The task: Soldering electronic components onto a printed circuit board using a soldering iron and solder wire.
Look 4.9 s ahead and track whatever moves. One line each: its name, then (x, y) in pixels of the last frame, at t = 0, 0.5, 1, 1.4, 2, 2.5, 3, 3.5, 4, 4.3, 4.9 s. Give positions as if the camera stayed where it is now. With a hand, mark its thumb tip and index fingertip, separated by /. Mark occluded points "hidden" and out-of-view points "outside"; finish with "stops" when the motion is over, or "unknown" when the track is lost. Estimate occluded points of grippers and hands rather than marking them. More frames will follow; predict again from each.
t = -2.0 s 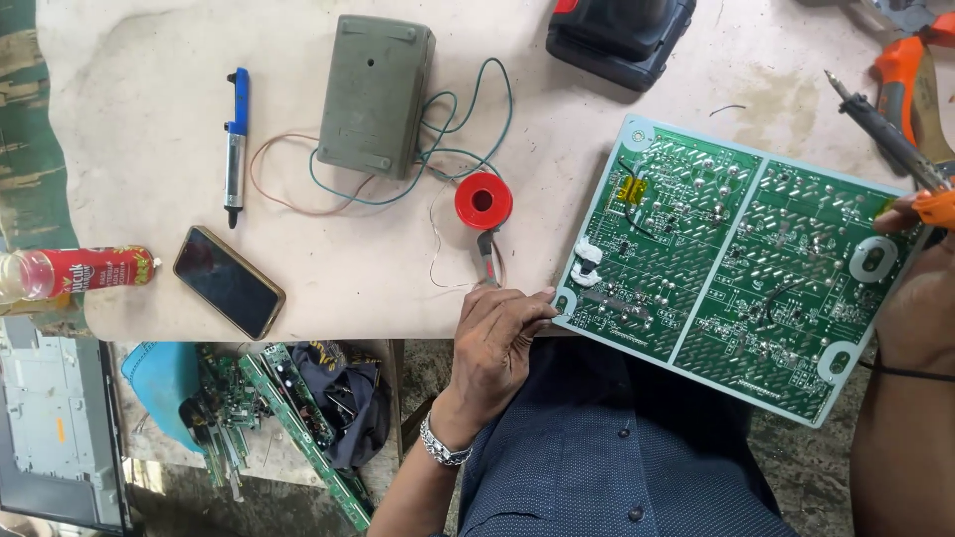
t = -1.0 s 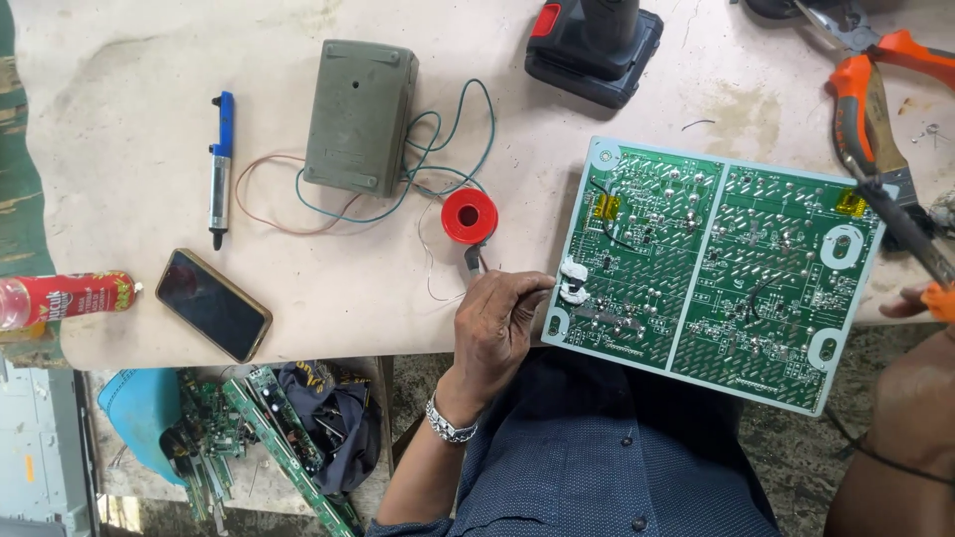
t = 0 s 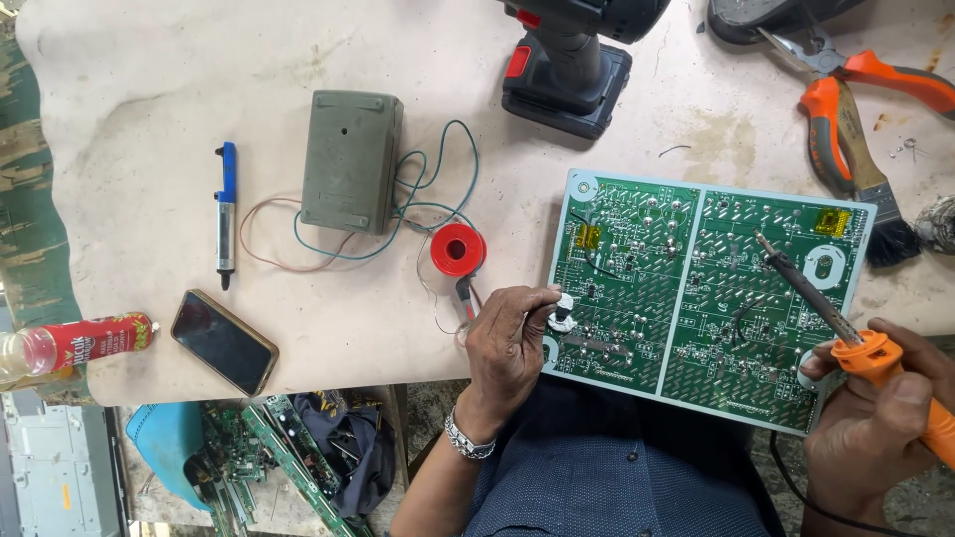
orange soldering iron: (865, 354) (868, 355) (884, 356) (896, 358) (899, 365) (935, 378) outside outside (897, 408) (833, 398) outside
strand of solder wire: (446, 331) (450, 331) (455, 332) (467, 347) (471, 357) (474, 356) (476, 359) (464, 364) (437, 372) (430, 374) hidden
left hand: (552, 305)/(554, 293) (552, 303)/(554, 291) (553, 297)/(555, 285) (560, 297)/(565, 285) (570, 319)/(575, 309) (571, 320)/(576, 312) (571, 323)/(576, 313) (559, 328)/(563, 318) (523, 341)/(527, 334) (515, 351)/(519, 341) (623, 399)/(626, 387)
right hand: (903, 375)/(874, 326) (907, 377)/(874, 324) (938, 380)/(893, 331) outside/(899, 332) outside/(900, 338) outside/(934, 353) outside outside/(954, 383) (941, 439)/(896, 374) (842, 421)/(846, 365) outside

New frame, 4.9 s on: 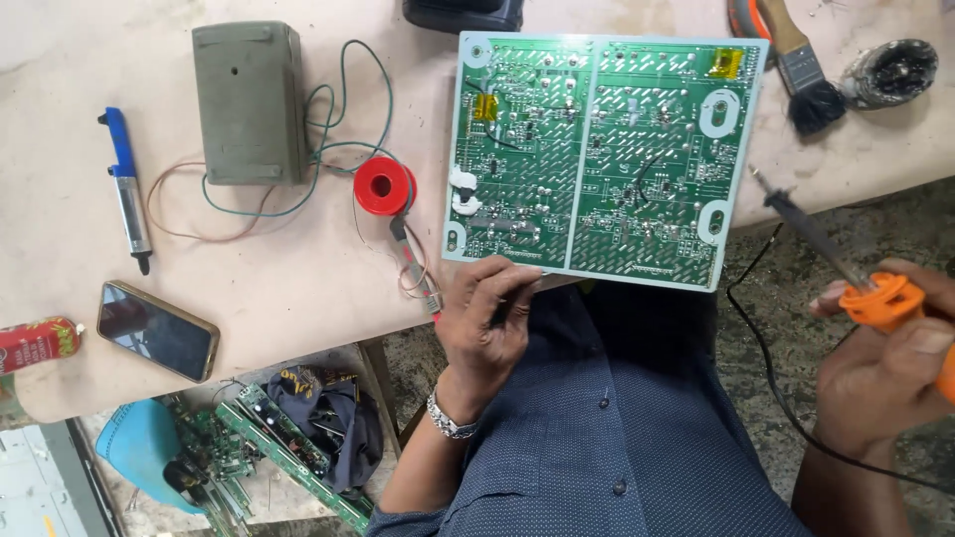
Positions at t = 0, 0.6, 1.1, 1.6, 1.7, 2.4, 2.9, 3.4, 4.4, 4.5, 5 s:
green printed circuit board: (597, 158) (614, 157) (620, 152) (623, 147) (613, 152) (609, 153) (610, 146) (598, 154) (636, 135) (631, 136) (624, 130)
orange soldering iron: (880, 300) (823, 311) (854, 288) (834, 274) (838, 273) (795, 237) (836, 200) (742, 271) (688, 285) (682, 280) (834, 279)
strand of solder wire: hidden hidden hidden hidden (400, 269) (405, 274) (407, 290) hidden hidden hidden (479, 248)
left hand: (533, 281)/(531, 267) (628, 290)/(641, 287) (621, 300)/(643, 291) (556, 238)/(565, 228) (491, 205)/(496, 195) (486, 211)/(488, 196) (492, 236)/(492, 223) (462, 171)/(464, 160) (503, 116)/(502, 100) (510, 153)/(509, 142) (601, 221)/(592, 207)
right hand: (916, 327)/(896, 268) (863, 332)/(840, 283) (876, 328)/(885, 269) (836, 313)/(858, 259) (844, 320)/(861, 265) (689, 299)/(771, 251) (722, 268)/(797, 214) (654, 322)/(721, 285) (614, 333)/(667, 307) (622, 330)/(658, 304) (826, 317)/(864, 260)

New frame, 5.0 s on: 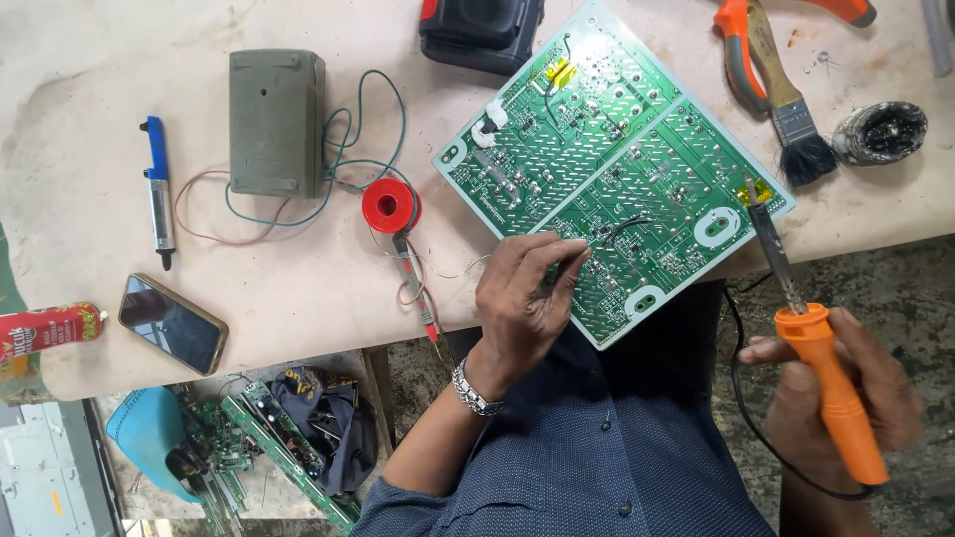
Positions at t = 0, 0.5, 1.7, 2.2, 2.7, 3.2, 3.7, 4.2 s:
orange soldering iron: (803, 327) (780, 332) (751, 318) (750, 319) (755, 325) (747, 324) (745, 325) (761, 333)
strand of solder wire: (467, 268) (481, 257) (488, 254) (487, 255) (488, 254) (490, 253) (490, 253) (475, 260)
left hand: (583, 252)/(574, 240) (607, 254)/(601, 241) (620, 245)/(615, 235) (622, 246)/(616, 235) (622, 245)/(618, 236) (623, 244)/(619, 236) (624, 244)/(619, 235) (601, 249)/(595, 238)
right hand: (792, 363)/(832, 311) (820, 343)/(797, 310) (788, 326)/(766, 297) (788, 324)/(761, 302) (797, 332)/(771, 312) (790, 332)/(763, 311) (785, 334)/(763, 315) (800, 344)/(773, 318)

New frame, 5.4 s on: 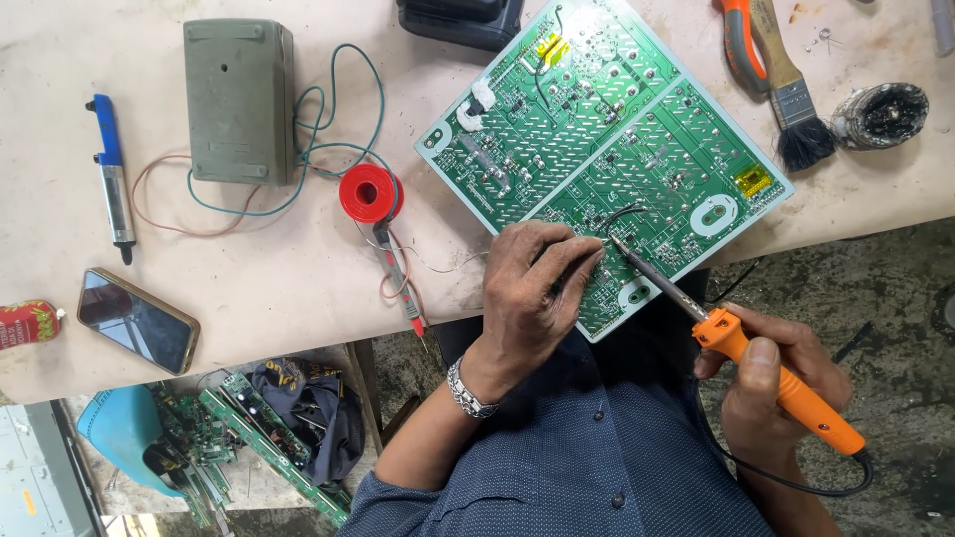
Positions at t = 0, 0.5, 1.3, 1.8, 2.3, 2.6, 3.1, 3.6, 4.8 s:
orange soldering iron: (719, 331) (728, 335) (723, 332) (752, 343) (726, 337) (729, 337) (932, 420) (744, 334) (733, 331)
left hand: (598, 250)/(595, 240) (602, 252)/(600, 242) (603, 251)/(601, 242) (587, 262)/(584, 250) (609, 259)/(604, 248) (598, 257)/(595, 247) (598, 251)/(608, 232) (617, 246)/(623, 228) (613, 242)/(620, 226)
right hand: (755, 341)/(733, 312) (767, 346)/(743, 317) (759, 338)/(737, 316) (797, 359)/(763, 331) (768, 343)/(738, 321) (777, 345)/(743, 325) outside/(924, 401) (790, 343)/(760, 314) (775, 340)/(750, 313)

